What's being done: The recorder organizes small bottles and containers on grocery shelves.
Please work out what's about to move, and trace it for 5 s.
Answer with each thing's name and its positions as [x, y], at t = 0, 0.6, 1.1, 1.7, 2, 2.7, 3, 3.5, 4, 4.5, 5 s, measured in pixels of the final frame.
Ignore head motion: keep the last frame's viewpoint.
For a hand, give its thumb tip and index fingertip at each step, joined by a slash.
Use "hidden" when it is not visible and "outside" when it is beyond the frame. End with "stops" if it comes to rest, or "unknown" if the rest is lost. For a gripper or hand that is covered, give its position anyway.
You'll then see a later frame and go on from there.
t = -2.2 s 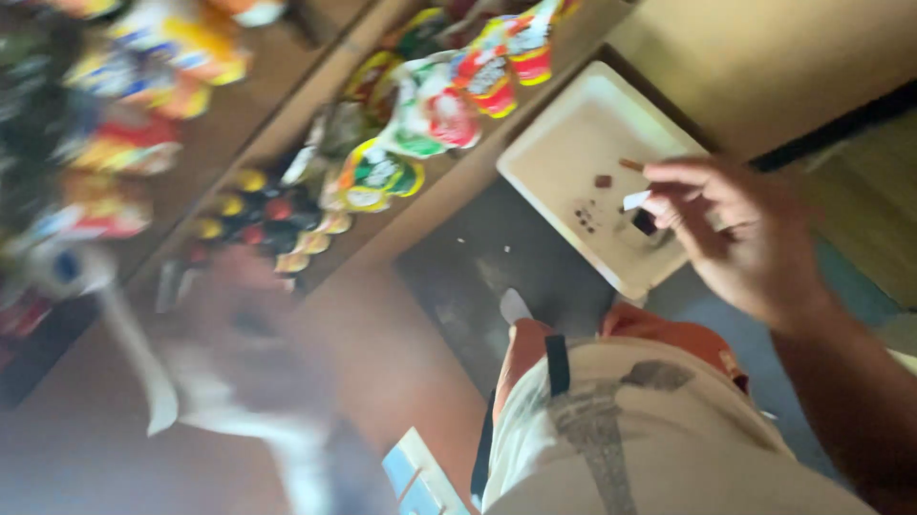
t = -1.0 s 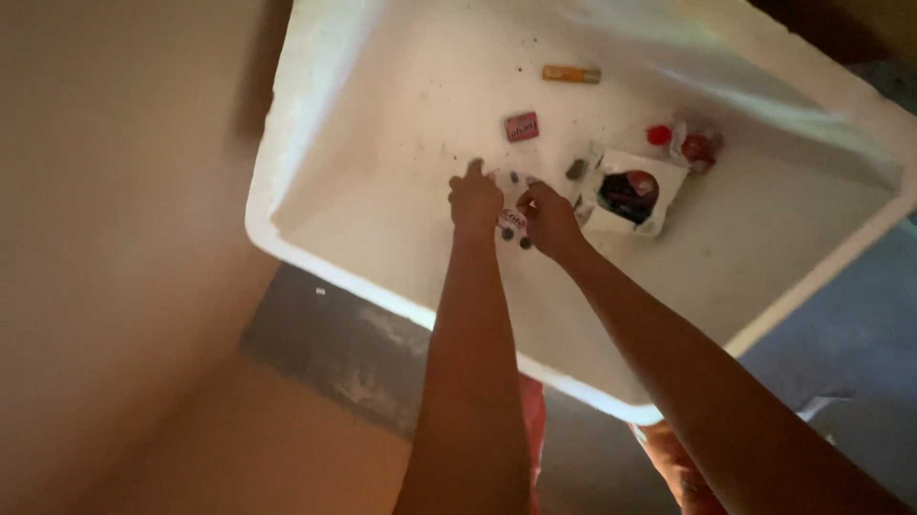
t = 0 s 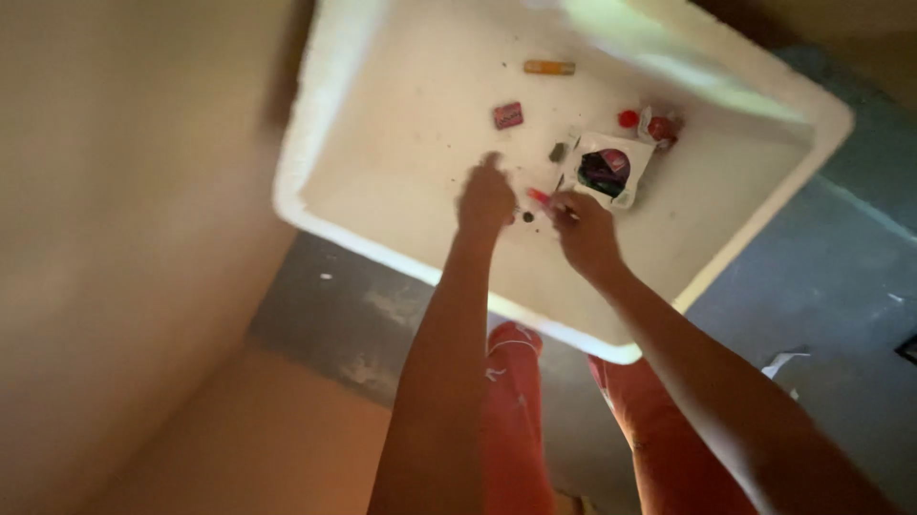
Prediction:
small clear bottle with pink label and black cap: [530, 193] outside hidden hidden hidden hidden hidden hidden hidden hidden hidden
left hand: [500, 183]/[492, 166] outside unknown
right hand: [552, 212]/[548, 208] outside unknown

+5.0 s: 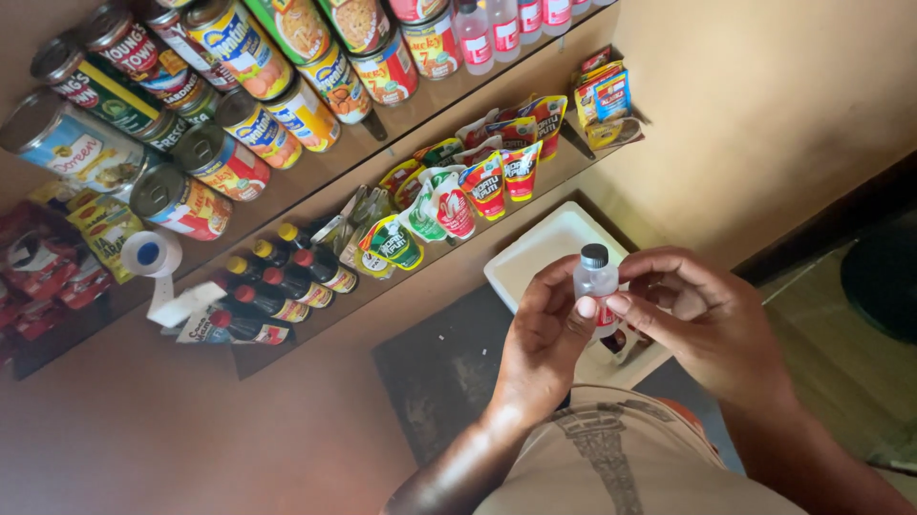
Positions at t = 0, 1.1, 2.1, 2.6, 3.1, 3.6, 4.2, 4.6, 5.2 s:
small clear bottle with pink label and black cap: [596, 283] [532, 185] [420, 70] [415, 76] [416, 79] [416, 76] [413, 84] [416, 99] [416, 99]
left hand: [590, 306]/[587, 263] [521, 209]/[519, 164] [430, 99]/[400, 71] [434, 94]/[394, 72] [434, 98]/[394, 72] [433, 99]/[394, 70] [439, 102]/[388, 68] [421, 88]/[338, 37] unknown
right hand: [624, 303]/[623, 275] [545, 211]/[552, 171] [460, 98]/[464, 74] [457, 67]/[456, 40] [428, 48]/[431, 30] [438, 70]/[436, 32] [457, 67]/[449, 23] outside outside

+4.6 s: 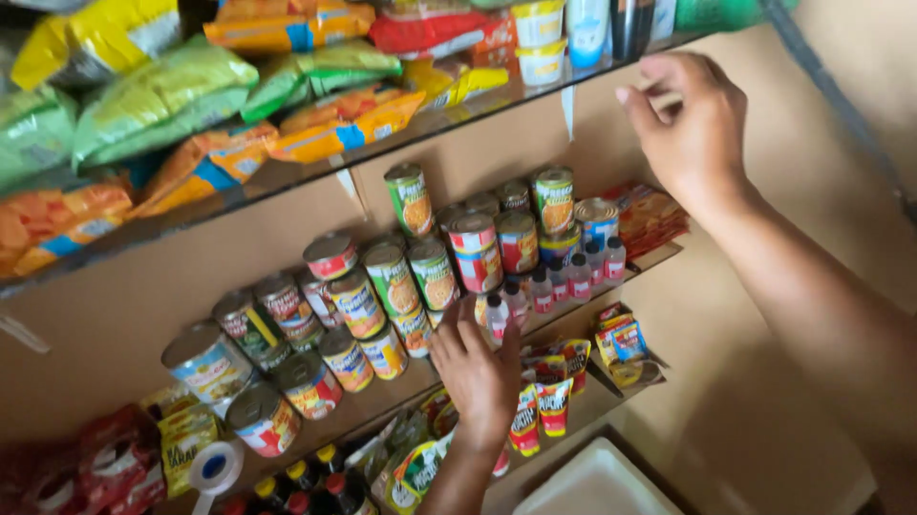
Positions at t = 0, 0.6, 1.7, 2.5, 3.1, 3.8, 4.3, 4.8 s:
tall black bottle: [632, 26] [618, 15] outside outside outside outside stops
pale green and blue lotion bottle: [587, 31] [587, 31] [587, 31] [587, 31] [587, 31] [584, 20] outside outside
left hand: [512, 320]/[465, 294] [572, 87]/[540, 33] [584, 71]/[561, 17] [579, 67]/[550, 2] [582, 70]/[554, 6] [575, 72]/[548, 8] [575, 70]/[542, 29] [569, 75]/[516, 34]
right hand: [624, 96]/[642, 75] [609, 66]/[646, 19] outside [606, 2]/outside [597, 2]/outside [579, 44]/[611, 21] outside outside

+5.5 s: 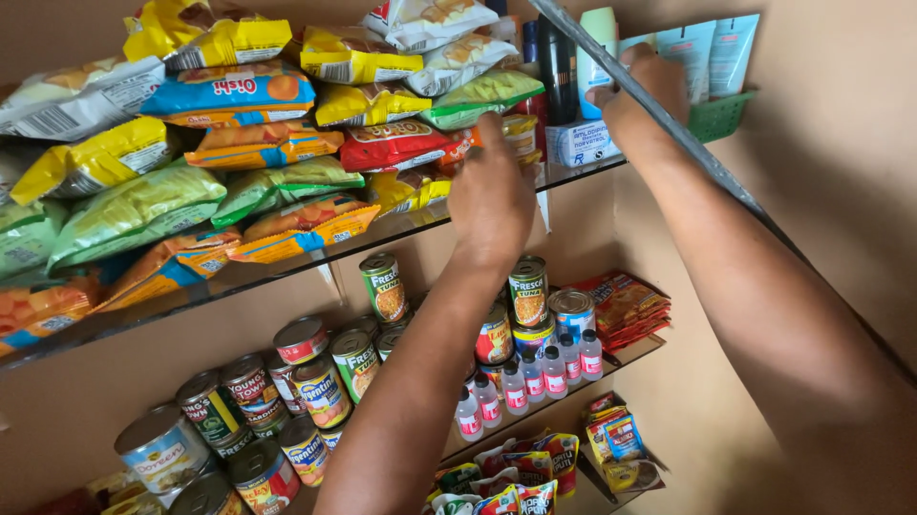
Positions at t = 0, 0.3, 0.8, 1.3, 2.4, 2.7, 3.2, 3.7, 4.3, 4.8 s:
small clear bottle with pink label and black cap: [468, 415] [468, 415] [468, 415] [468, 415] [468, 415] [468, 415] [442, 409] [392, 257] [445, 169] [448, 167]
small clear bottle with pink label and black cap: [489, 401] [489, 401] [489, 401] [489, 401] [489, 401] [489, 401] [460, 405] [443, 217] [475, 173] [473, 161]
pale green and blue lotion bottle: [598, 63] [586, 64] [576, 67] stops
stack of small yellow-lidded tubs: [520, 143] [531, 142] [534, 137] [537, 133] hidden hidden [518, 142] hidden hidden hidden
small white and blue box: [583, 143] [583, 143] [570, 145] [573, 147] hidden hidden [534, 173] stops
left hand: [532, 168]/[492, 126] [540, 163]/[501, 120] [532, 170]/[508, 121] [535, 164]/[511, 120] [528, 259]/[531, 236] [454, 431]/[419, 403] [452, 419]/[419, 398] [409, 279]/[368, 247] [454, 165]/[430, 148] [444, 193]/[417, 158]
right hand: [593, 91]/[619, 72] [584, 104]/[617, 67] [565, 137]/[575, 114] [566, 143]/[577, 124] unknown

